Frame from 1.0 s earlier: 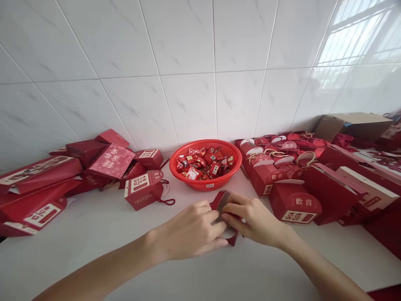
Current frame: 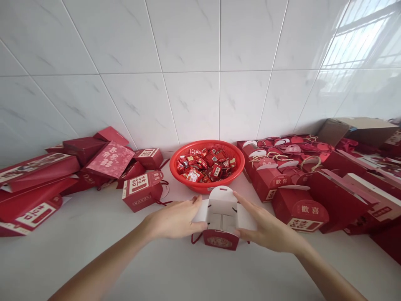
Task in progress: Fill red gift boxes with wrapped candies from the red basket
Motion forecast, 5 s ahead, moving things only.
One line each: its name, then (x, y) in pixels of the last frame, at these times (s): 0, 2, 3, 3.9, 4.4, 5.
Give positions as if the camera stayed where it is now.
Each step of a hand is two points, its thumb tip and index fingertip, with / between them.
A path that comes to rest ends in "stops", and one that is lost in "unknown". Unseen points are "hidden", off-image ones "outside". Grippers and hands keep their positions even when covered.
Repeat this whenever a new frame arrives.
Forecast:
red gift box with cord handles: (222, 224) (213, 216) stops
handful of red wrapped candies: hidden (223, 155) (213, 150) (215, 151) (225, 152) (225, 151)
right hand: (235, 230)/(230, 190) (222, 150)/(221, 151) (212, 153)/(214, 150) (215, 152)/(216, 152) (224, 150)/(224, 150) (223, 150)/(223, 150)

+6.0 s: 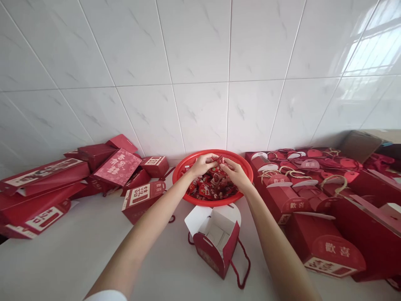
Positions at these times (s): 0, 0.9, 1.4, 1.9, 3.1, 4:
handful of red wrapped candies: (221, 164) (233, 165) (231, 166) stops
left hand: (221, 163)/(221, 160) (208, 179)/(215, 181) (206, 190)/(212, 182) (208, 189)/(211, 186) (217, 160)/(214, 162) (205, 179)/(205, 178)
right hand: (219, 165)/(216, 160) (235, 159)/(237, 161) (234, 160)/(236, 162) stops

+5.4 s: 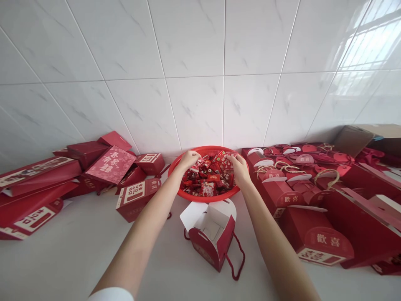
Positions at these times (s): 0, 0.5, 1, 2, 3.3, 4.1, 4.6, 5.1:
handful of red wrapped candies: (225, 162) (227, 163) (229, 160) (229, 160) (229, 158) (226, 159) (208, 204) (209, 230)
left hand: (200, 158)/(203, 158) (204, 172)/(210, 166) (216, 162)/(214, 160) (212, 165)/(210, 163) (207, 167)/(211, 166) (221, 171)/(212, 181) (198, 231)/(195, 218) (195, 250)/(202, 215)
right hand: (227, 156)/(228, 158) (230, 155)/(231, 157) (232, 154)/(235, 156) (232, 154)/(234, 156) (231, 152)/(233, 155) (228, 149)/(227, 151) (209, 203)/(221, 204) (206, 218)/(206, 219)

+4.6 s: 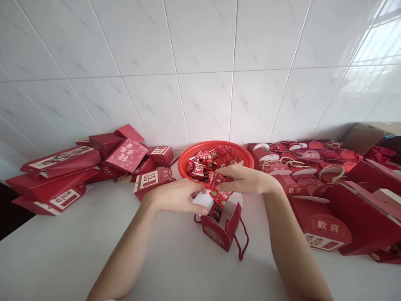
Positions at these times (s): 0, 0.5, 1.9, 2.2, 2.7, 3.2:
red gift box with cord handles: (220, 222) (220, 224) (221, 229) stops
handful of red wrapped candies: (217, 188) (218, 211) hidden hidden hidden hidden
left hand: (208, 212)/(204, 202) (205, 227)/(210, 201) (217, 228)/(214, 220) (217, 228)/(216, 213) (220, 234)/(219, 217) (217, 233)/(219, 215)
right hand: (219, 188)/(230, 188) (215, 201)/(215, 202) (230, 220)/(224, 198) (234, 216)/(228, 214) (241, 230)/(250, 234) (247, 213)/(240, 209)

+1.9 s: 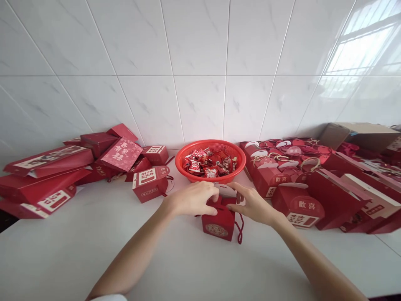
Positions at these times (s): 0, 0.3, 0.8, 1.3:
right hand: (227, 206)/(221, 188) (231, 201)/(225, 201) (237, 212)/(244, 217) (242, 195)/(236, 193)

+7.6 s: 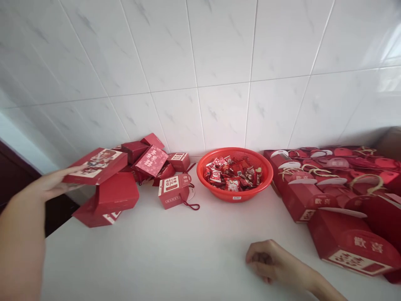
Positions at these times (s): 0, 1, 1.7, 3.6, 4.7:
red gift box with couple illustration: (97, 165) (246, 220) (233, 236) (223, 229) (223, 229)
left hand: (96, 160)/(93, 167) (251, 204)/(279, 189) (243, 203)/(237, 185) unknown
right hand: (252, 271)/(250, 270) (249, 240)/(251, 220) (238, 298)/(241, 248) (241, 163)/(241, 166) (244, 163)/(244, 166)

